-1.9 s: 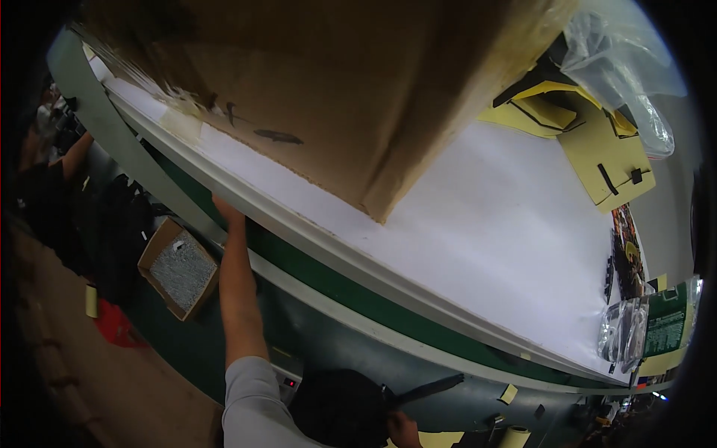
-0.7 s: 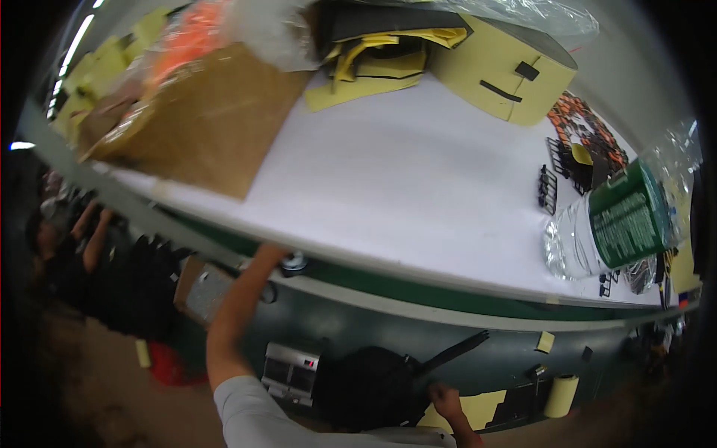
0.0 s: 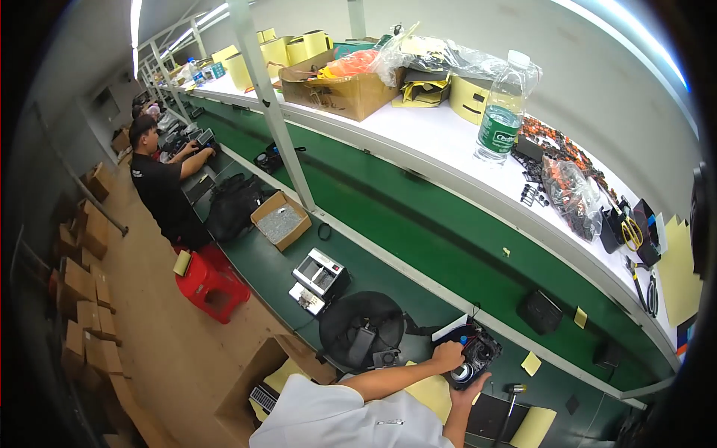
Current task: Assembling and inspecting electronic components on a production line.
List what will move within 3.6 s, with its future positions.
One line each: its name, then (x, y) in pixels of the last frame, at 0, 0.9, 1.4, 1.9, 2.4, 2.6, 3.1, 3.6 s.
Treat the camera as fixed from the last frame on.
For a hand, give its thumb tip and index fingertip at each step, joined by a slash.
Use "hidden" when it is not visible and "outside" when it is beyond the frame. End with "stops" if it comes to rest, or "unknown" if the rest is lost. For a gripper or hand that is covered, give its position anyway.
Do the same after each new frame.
black portable speaker with wrist loop: (469, 352) (469, 368) (464, 365) (462, 357) stops
left hand: (462, 357)/(458, 353) (455, 353)/(469, 341) (452, 355)/(455, 355) (449, 350)/(452, 344) (450, 357)/(454, 335) stops
right hand: (491, 371)/(478, 355) (497, 372)/(491, 366) (476, 366)/(487, 359) (458, 363)/(483, 355) (451, 363)/(477, 352) stops

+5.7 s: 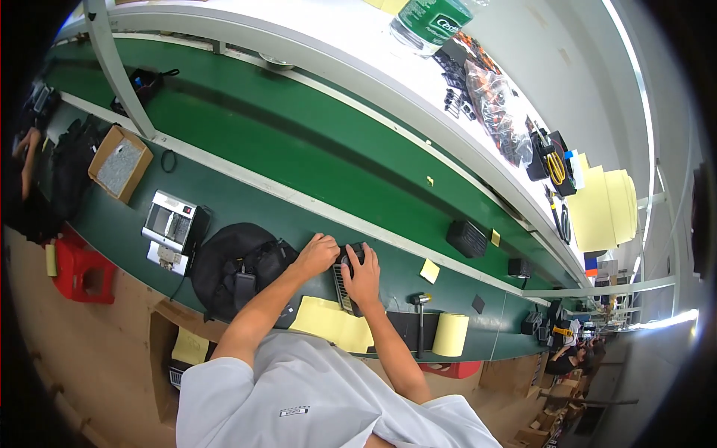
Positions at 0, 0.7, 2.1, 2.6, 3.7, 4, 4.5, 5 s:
black portable speaker with wrist loop: (350, 272) (362, 287) (346, 291) (343, 287) (346, 286) (345, 285) (345, 298) (375, 180)
left hand: (336, 257)/(335, 256) (352, 260)/(344, 260) (336, 257)/(340, 246) (345, 244)/(327, 240) (331, 248)/(327, 253) (342, 251)/(335, 256) (339, 259)/(335, 260) (321, 303)/(316, 301)
right hand: (345, 266)/(350, 246) (382, 274)/(383, 282) (345, 247)/(342, 249) (339, 274)/(341, 278) (351, 256)/(354, 266) (351, 262)/(357, 267) (337, 284)/(332, 272) (367, 195)/(379, 164)

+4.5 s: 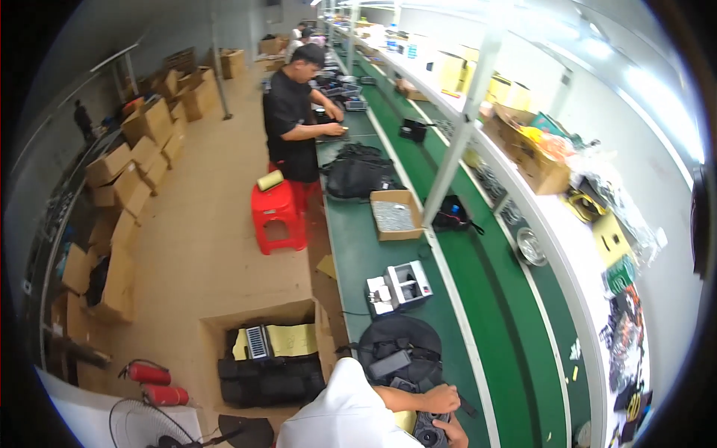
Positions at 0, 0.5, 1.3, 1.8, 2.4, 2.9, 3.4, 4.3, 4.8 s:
black portable speaker with wrist loop: (434, 428) (522, 378) (526, 404) stops
black portable speaker with wrist loop: (451, 213) (451, 213) (451, 213) (451, 213) (451, 213) (451, 213) (451, 213) (442, 251) (449, 260)
left hand: (455, 406)/(451, 405) (409, 420)/(406, 417) (389, 424)/(403, 410) (391, 420)/(406, 406) (393, 421)/(407, 409) (402, 427)/(406, 415) (397, 417)/(394, 417) (438, 230)/(436, 216) (450, 246)/(456, 241)
right hand: (436, 418)/(440, 410) (505, 386)/(531, 371) outside outside outside outside (390, 423)/(403, 422) (403, 425)/(402, 427) (405, 428)/(403, 430)

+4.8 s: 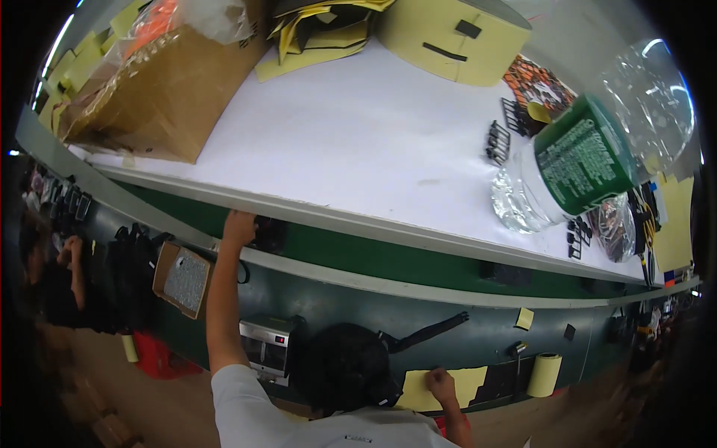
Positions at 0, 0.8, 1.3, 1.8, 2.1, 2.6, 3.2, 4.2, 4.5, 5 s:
black portable speaker with wrist loop: (264, 233) (381, 289) (444, 353) (470, 352) (475, 346) (478, 353) (479, 353) (469, 351) stops
left hand: (248, 223)/(246, 211) (366, 298)/(363, 287) (434, 351)/(427, 346) (436, 342)/(435, 331) (439, 345)/(432, 331) (458, 340)/(474, 331) (465, 337)/(468, 336) (451, 344)/(457, 335) (452, 344)/(456, 330) (454, 337)/(459, 329)
right hand: (428, 374)/(430, 374) (425, 351)/(410, 348) (476, 355)/(451, 347) (492, 351)/(478, 342) (499, 348)/(489, 340) (499, 352)/(485, 345) (500, 353)/(490, 348) (488, 348)/(486, 339) (475, 350)/(488, 337) (466, 353)/(487, 336)

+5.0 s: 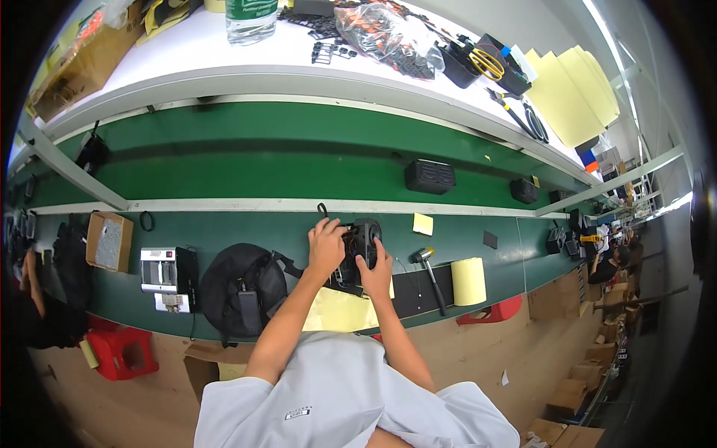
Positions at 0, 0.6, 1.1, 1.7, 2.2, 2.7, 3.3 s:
left hand: (342, 244)/(345, 236) (341, 261)/(333, 229) (344, 260)/(332, 228) (339, 261)/(330, 231) (331, 255)/(325, 234) (334, 258)/(332, 250) (344, 225)/(335, 228)
right hand: (358, 259)/(378, 239) (347, 262)/(365, 240) (345, 261)/(365, 240) (338, 263)/(359, 240) (336, 264)/(357, 240) (349, 241)/(379, 221) (386, 239)/(390, 236)

